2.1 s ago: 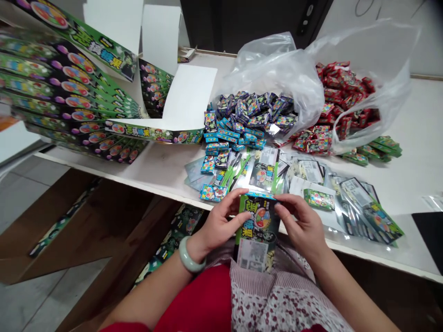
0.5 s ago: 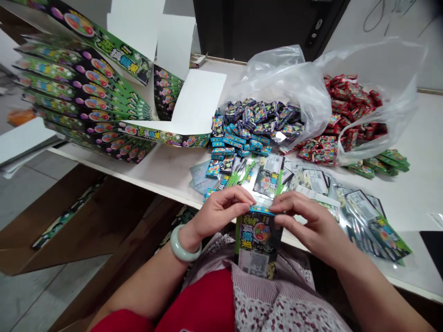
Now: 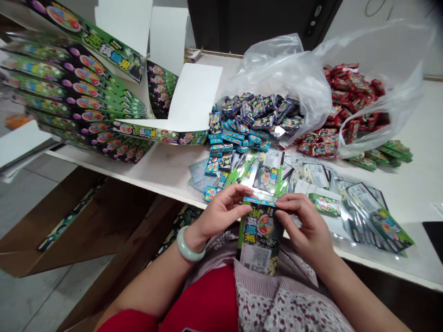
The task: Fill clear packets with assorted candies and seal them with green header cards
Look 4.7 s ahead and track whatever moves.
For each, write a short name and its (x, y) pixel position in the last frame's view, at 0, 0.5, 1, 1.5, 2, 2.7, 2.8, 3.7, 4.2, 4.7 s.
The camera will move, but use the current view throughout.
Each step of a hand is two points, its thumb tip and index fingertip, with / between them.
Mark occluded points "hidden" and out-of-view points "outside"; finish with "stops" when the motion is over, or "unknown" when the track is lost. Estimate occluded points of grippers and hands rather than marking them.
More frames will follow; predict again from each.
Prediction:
filled candy packet with green-black card: (260, 236) (269, 225) (269, 220) (281, 228) (265, 228) (180, 159) (108, 98) (181, 152) (180, 147) (181, 144)
clear packet with green-black card: hidden hidden hidden hidden hidden hidden hidden hidden (261, 170) (261, 178)
white display box with hinged lid: (176, 115) (176, 115) (176, 115) (176, 115) (176, 115) (176, 115) (176, 115) (181, 136) (178, 134) (171, 126)
left hand: (252, 208)/(256, 196) (253, 196)/(255, 193) (257, 191)/(255, 187) (268, 197)/(267, 196) (267, 200)/(262, 197) (172, 173)/(177, 162) (110, 119)/(107, 106) (182, 168)/(193, 148) (191, 158)/(193, 144) (236, 175)/(241, 164)
right hand: (281, 213)/(278, 210) (286, 199)/(281, 195) (319, 185)/(318, 187) (305, 190)/(306, 196) (265, 193)/(275, 198) (237, 159)/(231, 155) (210, 147)/(202, 133) (193, 186)/(196, 185) (194, 183)/(197, 182) (265, 156)/(265, 146)

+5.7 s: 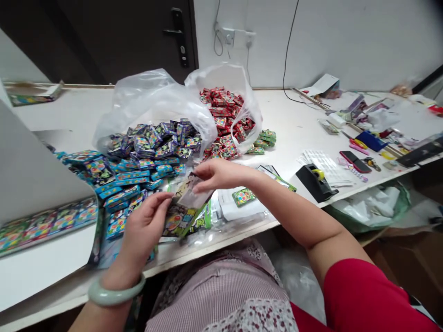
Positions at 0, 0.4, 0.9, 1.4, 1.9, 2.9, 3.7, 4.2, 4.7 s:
clear packet with green-black card: (186, 206) (190, 204) (186, 223) (195, 218) (194, 229) (192, 238) (195, 256) (199, 258) (196, 262)
left hand: (170, 202)/(173, 198) (179, 215)/(180, 202) (169, 218)/(174, 211) (178, 243)/(176, 230) (169, 245)/(176, 233) (161, 229)/(158, 214) (162, 238)/(167, 230) (174, 229)/(171, 229) (166, 249)/(168, 246)
right hand: (192, 190)/(199, 188) (196, 198)/(193, 203) (186, 224)/(183, 214) (186, 218)/(189, 210) (193, 225)/(205, 230) (198, 268)/(197, 258) (199, 222)/(200, 220) (189, 223)/(194, 221) (193, 234)/(192, 233)

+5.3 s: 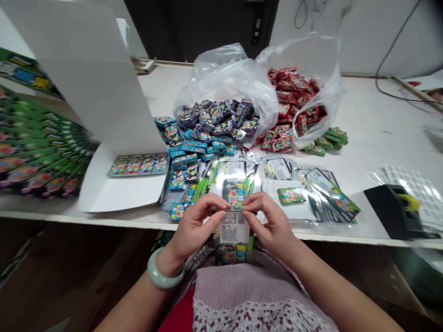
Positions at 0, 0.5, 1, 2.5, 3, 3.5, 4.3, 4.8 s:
clear packet with green-black card: (233, 236) (237, 228) (238, 228) hidden hidden hidden (224, 188) (228, 183)
green candy pack: hidden hidden hidden hidden (310, 150) (308, 166) (257, 182) (271, 173)
left hand: (222, 213)/(225, 211) (224, 200)/(226, 199) (231, 202)/(230, 201) unknown
right hand: (246, 213)/(245, 215) (276, 177)/(273, 174) (277, 178)/(278, 182) (318, 147)/(317, 145) (314, 159)/(317, 151) (314, 172)/(311, 155) (261, 193)/(262, 172) (271, 188)/(267, 167)

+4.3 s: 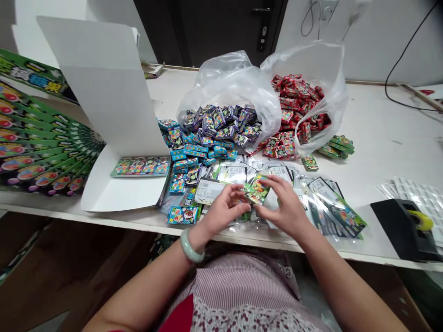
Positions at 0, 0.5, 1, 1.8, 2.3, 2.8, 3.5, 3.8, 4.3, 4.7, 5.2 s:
clear packet with green-black card: (223, 195) (227, 189) (239, 201) (221, 187) (223, 190) (229, 190) (233, 199) (223, 193) (198, 181) (195, 188) (206, 201)
green candy pack: (257, 190) (271, 182) (262, 200) hidden hidden hidden hidden hidden hidden hidden hidden
red candy pack: hidden hidden hidden (283, 147) (278, 172) (266, 181) (255, 196) hidden hidden hidden hidden
purple candy pack: hidden hidden hidden hidden hidden hidden hidden hidden (243, 138) (235, 174) (233, 194)
left hand: (247, 204)/(242, 186) (225, 208)/(230, 174) (227, 221)/(233, 183) (217, 203)/(215, 170) (220, 207)/(219, 173) (224, 210)/(224, 173) (223, 222)/(226, 182) (218, 214)/(215, 175) (197, 202)/(189, 165) (195, 207)/(187, 171) (203, 221)/(200, 183)
right hand: (261, 202)/(263, 180) (271, 197)/(268, 176) (264, 218)/(255, 187) (280, 147)/(289, 140) (278, 170)/(279, 156) (269, 194)/(260, 168) (253, 215)/(245, 183) (241, 189)/(233, 175) (240, 145)/(235, 139) (236, 188)/(230, 168) (242, 208)/(224, 185)

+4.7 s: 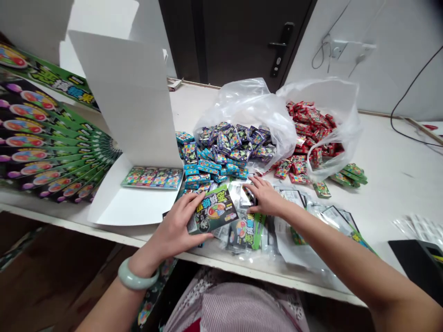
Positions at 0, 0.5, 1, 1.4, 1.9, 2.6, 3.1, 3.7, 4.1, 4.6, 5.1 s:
clear packet with green-black card: (213, 209) (223, 227) (212, 233) (138, 215) (165, 230) (219, 234) (224, 232) (242, 275) (248, 285) (233, 297) (238, 293)
purple candy pack: (249, 195) (253, 221) hidden hidden hidden hidden hidden hidden hidden hidden hidden
blue candy pack: hidden hidden hidden (187, 240) (227, 212) (250, 221) (243, 220) hidden hidden hidden hidden
left hand: (210, 230)/(207, 191) (217, 246)/(219, 205) (211, 251)/(206, 206) (153, 239)/(120, 202) (173, 251)/(160, 211) (214, 255)/(213, 213) (224, 251)/(213, 212) (227, 250)/(225, 226) (231, 234)/(232, 229) (230, 241)/(227, 242) (229, 250)/(232, 244)
right hand: (249, 210)/(244, 187) (261, 237)/(244, 210) (235, 238)/(224, 213) (195, 250)/(191, 230) (232, 213)/(234, 201) (251, 222)/(253, 205) (240, 230)/(238, 211) (254, 237)/(252, 231) (257, 240)/(259, 238) (246, 242)/(251, 246) (254, 254)/(249, 256)

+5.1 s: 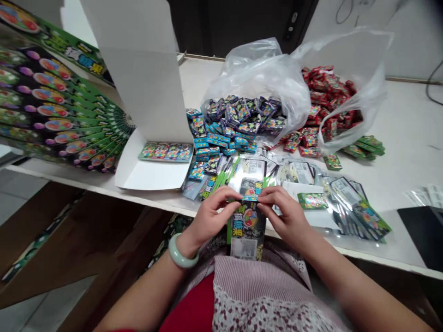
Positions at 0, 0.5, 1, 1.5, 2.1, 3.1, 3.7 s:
clear packet with green-black card: (246, 229) (255, 220) (257, 222) (247, 224) (212, 200) (159, 142) (183, 143)
left hand: (237, 204)/(240, 199) (238, 194)/(239, 192) (245, 196)/(245, 195) (248, 199)/(243, 197) (205, 206)/(206, 192) (177, 153)/(176, 142) (288, 187)/(288, 174)
right hand: (260, 207)/(256, 208) (290, 180)/(290, 181) (281, 188)/(282, 191) (249, 191)/(254, 197) (251, 193)/(248, 194) (262, 213)/(254, 210) (315, 201)/(317, 186)

